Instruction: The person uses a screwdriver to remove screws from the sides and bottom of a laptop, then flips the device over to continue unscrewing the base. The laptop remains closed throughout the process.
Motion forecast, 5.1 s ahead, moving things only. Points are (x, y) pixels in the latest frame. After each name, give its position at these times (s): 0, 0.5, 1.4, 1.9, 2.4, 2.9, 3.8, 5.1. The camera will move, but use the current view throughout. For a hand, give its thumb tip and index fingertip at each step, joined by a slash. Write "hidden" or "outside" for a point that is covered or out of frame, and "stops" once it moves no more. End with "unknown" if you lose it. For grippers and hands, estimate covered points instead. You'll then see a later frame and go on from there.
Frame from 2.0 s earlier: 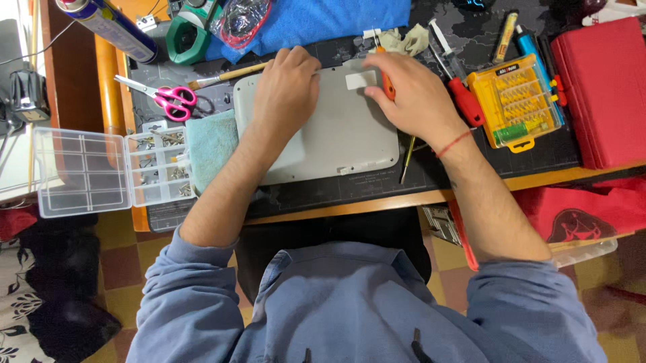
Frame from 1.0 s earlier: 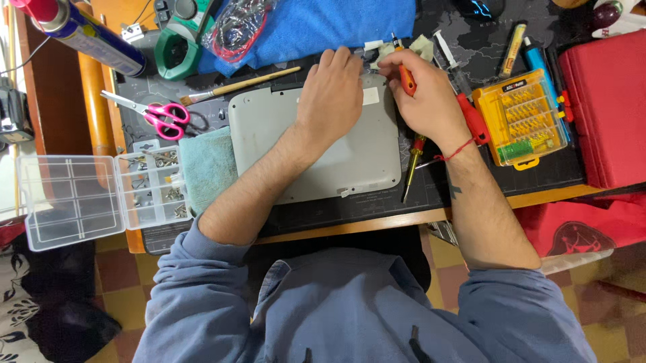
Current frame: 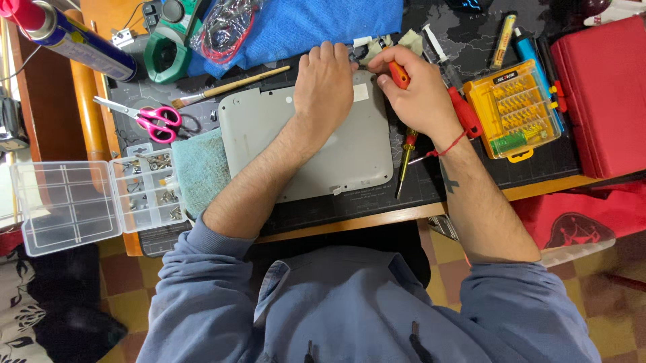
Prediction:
grey laptop: (306, 137) (305, 135) (306, 136) (307, 135) (307, 141) (307, 161) (295, 174) (305, 167)
orange-handled screwdriver: (397, 71) (391, 67) (370, 157) (376, 150) (387, 144) (390, 208) (350, 169) (346, 233)
left hand: (354, 62)/(341, 61) (365, 61)/(348, 70) (306, 202)/(280, 146) (307, 196)/(284, 157) (289, 191)/(277, 166) (291, 197)/(272, 180) (267, 206)/(265, 192) (274, 205)/(270, 191)
right hand: (384, 79)/(372, 67) (380, 75)/(372, 67) (346, 168)/(341, 150) (361, 155)/(353, 141) (376, 149)/(364, 133) (361, 228)/(359, 194) (330, 188)/(330, 184) (324, 215)/(322, 215)

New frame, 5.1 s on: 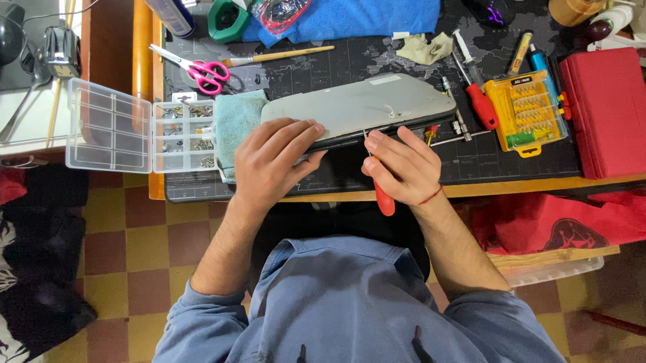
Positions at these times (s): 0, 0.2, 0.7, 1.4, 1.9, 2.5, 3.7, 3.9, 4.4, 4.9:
orange-handled screwdriver: (380, 182) (383, 177) (404, 152) (369, 95) (352, 108) (366, 135) (368, 177) (368, 175) (366, 184) (381, 149)
left hand: (319, 145)/(319, 129) (321, 142)/(325, 127) (323, 139)/(309, 123) (324, 156)/(291, 119) (329, 162)/(296, 115) (330, 158)/(294, 113) (339, 158)/(303, 119) (340, 156)/(300, 117) (331, 153)/(299, 127) (338, 156)/(306, 119)
right hand: (360, 165)/(361, 160) (363, 162)/(364, 154) (368, 156)/(371, 139) (348, 116)/(344, 117) (339, 131)/(347, 126) (346, 146)/(340, 140) (349, 161)/(352, 154) (347, 160)/(352, 150) (346, 169)/(350, 162) (341, 154)/(347, 143)

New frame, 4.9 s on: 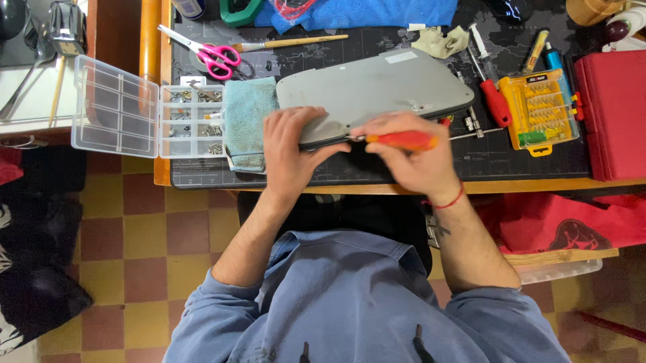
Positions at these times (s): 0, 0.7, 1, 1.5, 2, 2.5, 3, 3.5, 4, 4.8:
orange-handled screwdriver: (397, 140) (360, 99) (343, 112) (397, 119) (371, 96) (409, 98) (412, 97) (402, 92) (384, 111) (385, 170)
left hand: (349, 147)/(319, 108) (353, 150)/(324, 103) (354, 150)/(321, 102) (359, 140)/(321, 85) (355, 147)/(325, 98) (362, 146)/(333, 100) (357, 147)/(327, 100) (357, 149)/(329, 101) (355, 151)/(328, 101) (360, 141)/(327, 93)
right hand: (356, 145)/(362, 133) (344, 125)/(347, 124) (333, 136)/(343, 130) (364, 131)/(370, 117) (352, 121)/(357, 123) (380, 112)/(373, 119) (383, 113)/(384, 112) (375, 115)/(374, 125) (364, 128)/(369, 126) (364, 148)/(365, 146)

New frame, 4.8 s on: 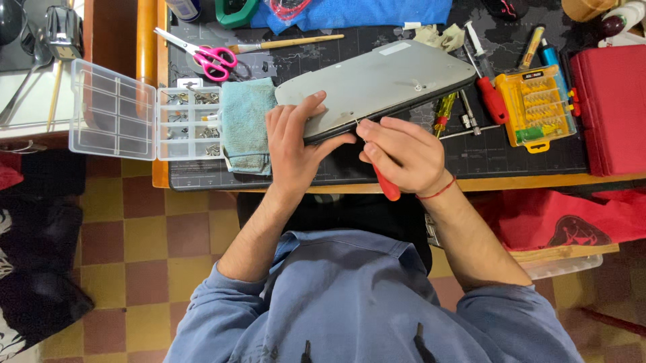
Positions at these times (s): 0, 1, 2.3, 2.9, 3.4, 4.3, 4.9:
grey laptop: (371, 91) (366, 91) (355, 100) (354, 98) (355, 98) (350, 100) (350, 100)
orange-handled screwdriver: (381, 169) (412, 122) (421, 133) (384, 149) (395, 148) (469, 110) (467, 99)
left hand: (356, 141)/(321, 94) (341, 138)/(312, 109) (331, 152)/(326, 136) (329, 151)/(324, 136) (330, 155)/(331, 139) (398, 142)/(399, 127) (403, 129)/(406, 115)
right hand: (359, 148)/(360, 147) (381, 124)/(383, 118) (396, 134)/(402, 127) (367, 139)/(362, 129) (381, 141)/(370, 130) (460, 104)/(469, 92) (460, 96)/(470, 82)

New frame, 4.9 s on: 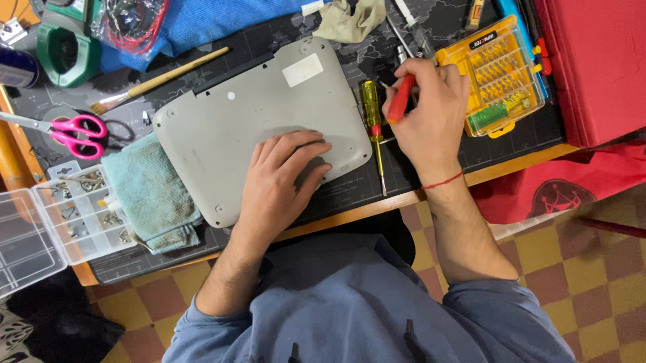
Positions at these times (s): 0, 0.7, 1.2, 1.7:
orange-handled screwdriver: (402, 95) (356, 152) (327, 191) (326, 195)
tiny screw: hidden (320, 170) (287, 164) (286, 177)
left hand: (327, 164)/(326, 146) (319, 174)/(315, 168) (288, 170)/(286, 166) (292, 186)/(289, 180)
right hand: (394, 90)/(400, 75) (331, 170)/(348, 141) (320, 212)/(304, 211) (318, 212)/(306, 215)

